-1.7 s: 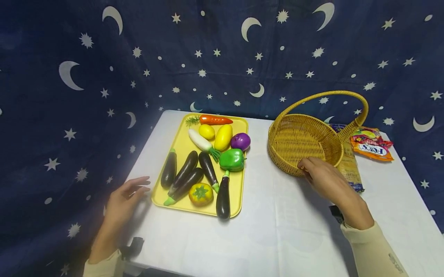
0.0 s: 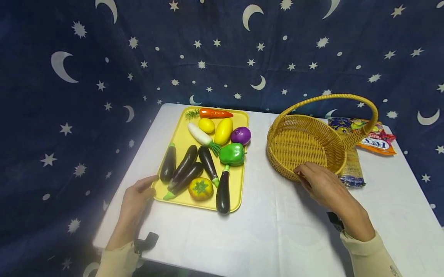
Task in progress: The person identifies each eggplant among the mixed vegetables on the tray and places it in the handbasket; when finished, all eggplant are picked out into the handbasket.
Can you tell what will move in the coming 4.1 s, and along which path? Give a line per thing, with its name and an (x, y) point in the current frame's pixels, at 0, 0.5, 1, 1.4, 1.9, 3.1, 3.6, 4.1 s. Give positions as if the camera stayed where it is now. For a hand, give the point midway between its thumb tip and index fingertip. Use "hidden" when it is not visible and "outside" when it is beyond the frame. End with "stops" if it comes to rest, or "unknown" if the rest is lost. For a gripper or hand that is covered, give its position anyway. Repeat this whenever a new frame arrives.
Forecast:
wicker basket with handle: (307, 147) (307, 153) (309, 159) stops
dark eggplant with green stem: (223, 192) (223, 192) (223, 192) (223, 192) (223, 192) (222, 186) (235, 195) (311, 173)
right hand: (300, 176) (301, 185) (300, 193) (296, 191) (243, 200) (221, 205) (244, 207) (324, 183)

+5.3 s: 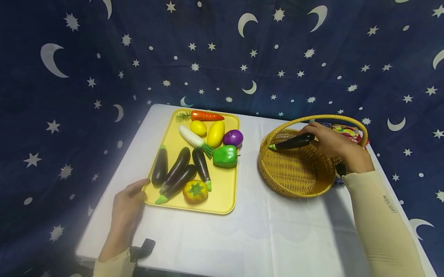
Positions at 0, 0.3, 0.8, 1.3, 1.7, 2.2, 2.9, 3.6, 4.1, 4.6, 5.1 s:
dark eggplant with green stem: (293, 142) (291, 147) (287, 152) stops
right hand: (308, 139) (307, 146) (301, 148) (298, 144) (301, 144) (304, 140) (266, 154) (201, 175) (200, 179) (203, 172) (204, 175)

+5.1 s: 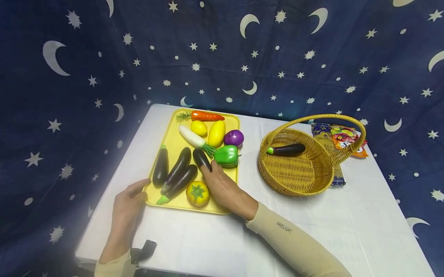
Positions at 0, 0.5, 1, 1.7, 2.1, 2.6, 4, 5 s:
dark eggplant with green stem: (203, 161) (207, 159) (208, 160) (241, 156) (281, 155) (296, 153) (282, 153) (281, 156)
right hand: (206, 175) (214, 167) (219, 167) (258, 160) (305, 159) (315, 154) (300, 152) (302, 156)

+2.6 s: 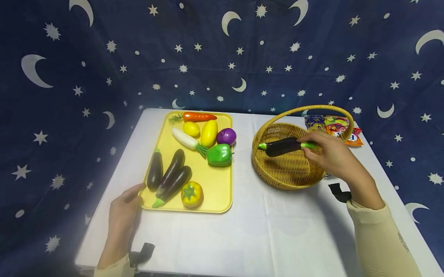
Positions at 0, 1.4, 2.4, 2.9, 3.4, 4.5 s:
dark eggplant with green stem: (287, 147) (274, 148) (274, 151) (274, 151) (274, 151) hidden
right hand: (304, 147) (291, 146) (294, 150) unknown

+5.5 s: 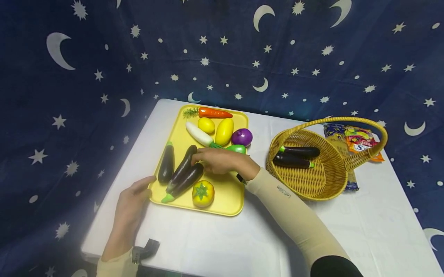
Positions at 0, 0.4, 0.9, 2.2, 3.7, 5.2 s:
dark eggplant with green stem: (185, 182) (184, 181) (186, 181) (226, 161) (305, 166) (296, 167)
right hand: (200, 169) (199, 171) (201, 172) (246, 159) (325, 165) (316, 170)

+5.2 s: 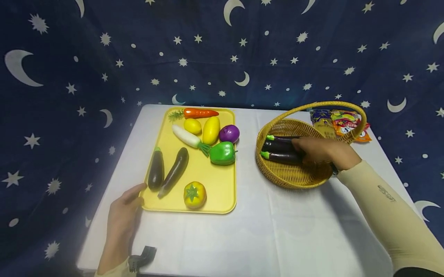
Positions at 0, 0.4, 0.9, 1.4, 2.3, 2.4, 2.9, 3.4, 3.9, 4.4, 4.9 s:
long slender dark eggplant: (176, 172) (176, 172) (176, 172) (176, 172) (174, 172) (174, 173) (178, 172) (211, 156) (256, 157) (308, 158) (300, 159)
right hand: (303, 159) (298, 158) (290, 146) (245, 152) (183, 158) (184, 158) (193, 160) (220, 153) (276, 156) (339, 157) (322, 157)

